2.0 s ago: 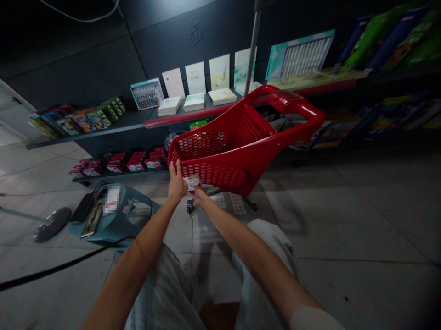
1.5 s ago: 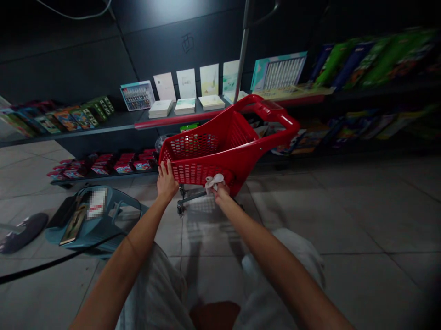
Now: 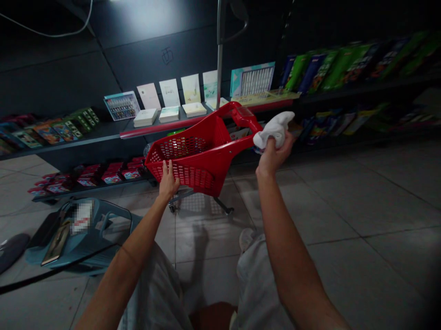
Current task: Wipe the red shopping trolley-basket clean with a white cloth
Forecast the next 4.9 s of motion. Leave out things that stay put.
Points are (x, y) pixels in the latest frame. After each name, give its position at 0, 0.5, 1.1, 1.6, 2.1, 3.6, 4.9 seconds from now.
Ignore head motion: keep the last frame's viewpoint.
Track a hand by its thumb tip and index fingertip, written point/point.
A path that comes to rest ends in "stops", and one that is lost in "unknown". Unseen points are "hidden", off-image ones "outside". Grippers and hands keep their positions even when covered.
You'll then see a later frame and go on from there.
red shopping trolley-basket: (201, 154) (199, 154) (192, 153) (185, 155) (181, 156) (180, 158) (175, 157)
white cloth: (274, 130) (238, 134) (217, 145) (202, 156) (193, 164) (225, 157) (190, 165)
left hand: (177, 178)/(170, 160) (173, 178)/(168, 160) (180, 177)/(170, 161) (199, 180)/(175, 161) (198, 183)/(167, 164) (190, 185)/(162, 163) unknown
right hand: (272, 137)/(276, 127) (239, 138)/(235, 133) (218, 147)/(214, 141) (205, 153)/(202, 149) (195, 160)/(190, 155) (211, 164)/(218, 155) (193, 169)/(195, 163)

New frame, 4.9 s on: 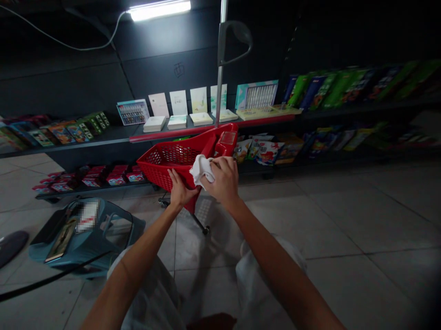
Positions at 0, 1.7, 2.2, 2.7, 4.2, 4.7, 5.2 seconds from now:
red shopping trolley-basket: (187, 161) (179, 171) (177, 173) (177, 173) (181, 170) (176, 170) (176, 175)
white cloth: (201, 170) (215, 139) (214, 145) (214, 145) (167, 174) (187, 157) (213, 158)
right hand: (204, 174)/(206, 168) (220, 137)/(218, 132) (222, 143)/(217, 139) (221, 143)/(217, 140) (170, 172)/(165, 171) (191, 156)/(187, 154) (217, 157)/(211, 158)

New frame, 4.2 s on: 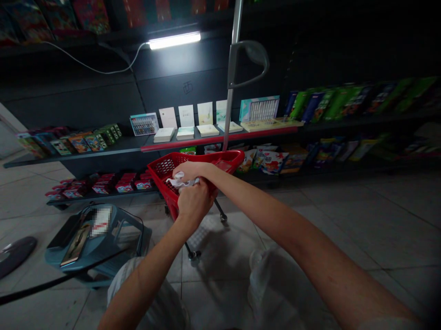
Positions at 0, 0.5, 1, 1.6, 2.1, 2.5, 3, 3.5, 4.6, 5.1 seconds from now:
red shopping trolley-basket: (194, 178) (189, 178) (190, 182) (196, 184) (198, 185) (199, 187) (205, 186) (205, 188) (204, 189) (210, 185)
white cloth: (180, 182) (198, 165) (224, 166) (238, 165) (214, 178) (233, 181) (240, 188) (234, 191) (225, 138) (199, 184)
left hand: (215, 189)/(201, 184) (206, 195)/(193, 191) (191, 202)/(179, 198) (182, 203)/(172, 197) (188, 202)/(178, 195) (183, 200)/(174, 198) (176, 187)/(172, 195) (167, 186)/(168, 192) (181, 188)/(190, 186) (173, 185)/(182, 184)
right hand: (183, 179)/(178, 178) (203, 165)/(198, 163) (227, 166)/(222, 167) (245, 174)/(239, 157) (215, 191)/(204, 183) (235, 187)/(228, 183) (239, 189)/(233, 185) (233, 192)/(231, 189) (236, 140)/(233, 125) (207, 185)/(204, 175)

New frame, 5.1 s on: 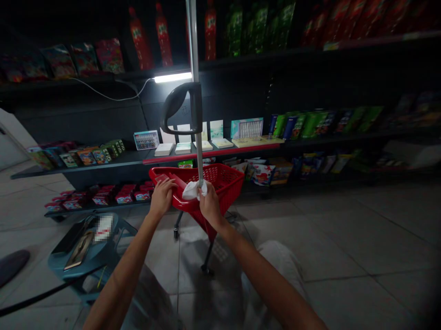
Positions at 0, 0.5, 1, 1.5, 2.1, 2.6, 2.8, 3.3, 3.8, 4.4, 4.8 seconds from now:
white cloth: (194, 190) (189, 190) (193, 188) (203, 190) (213, 189) (214, 190) (213, 188) (214, 191) (206, 189) (209, 194) (228, 192)
left hand: (173, 191)/(180, 190) (190, 198)/(183, 197) (178, 194)/(174, 192) (168, 192)/(165, 187) (167, 190)/(164, 185) (166, 188)/(163, 182) (166, 187)/(163, 182) (166, 190)/(153, 178) (183, 194)/(185, 186) stops
right hand: (201, 190)/(198, 183) (197, 196)/(191, 187) (202, 193)/(196, 187) (212, 196)/(208, 188) (221, 195)/(216, 186) (222, 194)/(217, 186) (221, 193)/(216, 185) (221, 196)/(214, 187) (213, 195)/(203, 185) (216, 197)/(206, 189) (232, 196)/(225, 188)

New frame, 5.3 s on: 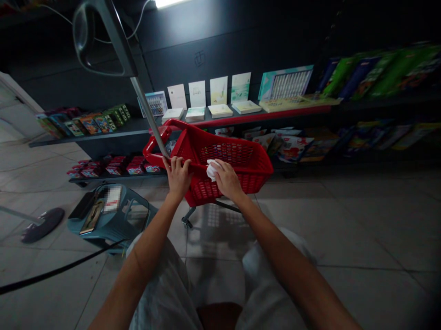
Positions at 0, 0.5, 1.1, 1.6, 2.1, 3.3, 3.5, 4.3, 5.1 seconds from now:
white cloth: (213, 170) (219, 171) (234, 172) (234, 173) (232, 172) (193, 168) (194, 168) (221, 173) (234, 173)
left hand: (191, 172)/(191, 161) (188, 176)/(191, 161) (187, 176)/(185, 157) (178, 172)/(162, 156) (176, 169)/(165, 164) (181, 172)/(174, 169) stops
right hand: (216, 173)/(210, 163) (224, 174)/(216, 165) (238, 173)/(230, 166) (238, 173)/(231, 167) (236, 173)/(228, 166) (199, 173)/(191, 160) (199, 172)/(192, 159) (227, 175)/(219, 167) (239, 175)/(232, 167)

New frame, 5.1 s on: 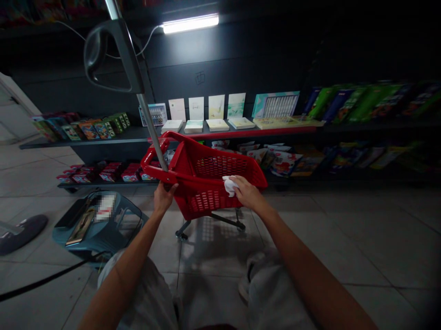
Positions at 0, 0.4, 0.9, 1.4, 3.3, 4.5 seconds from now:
red shopping trolley-basket: (208, 176) (210, 177) (209, 175) (210, 176) (204, 168) (203, 169)
white cloth: (230, 185) (198, 180) (192, 178) (223, 180) (187, 193) (193, 193)
right hand: (235, 187)/(228, 179) (204, 182)/(196, 173) (199, 184)/(191, 173) (228, 184)/(224, 177) (185, 194)/(187, 192) (192, 193)/(195, 190)

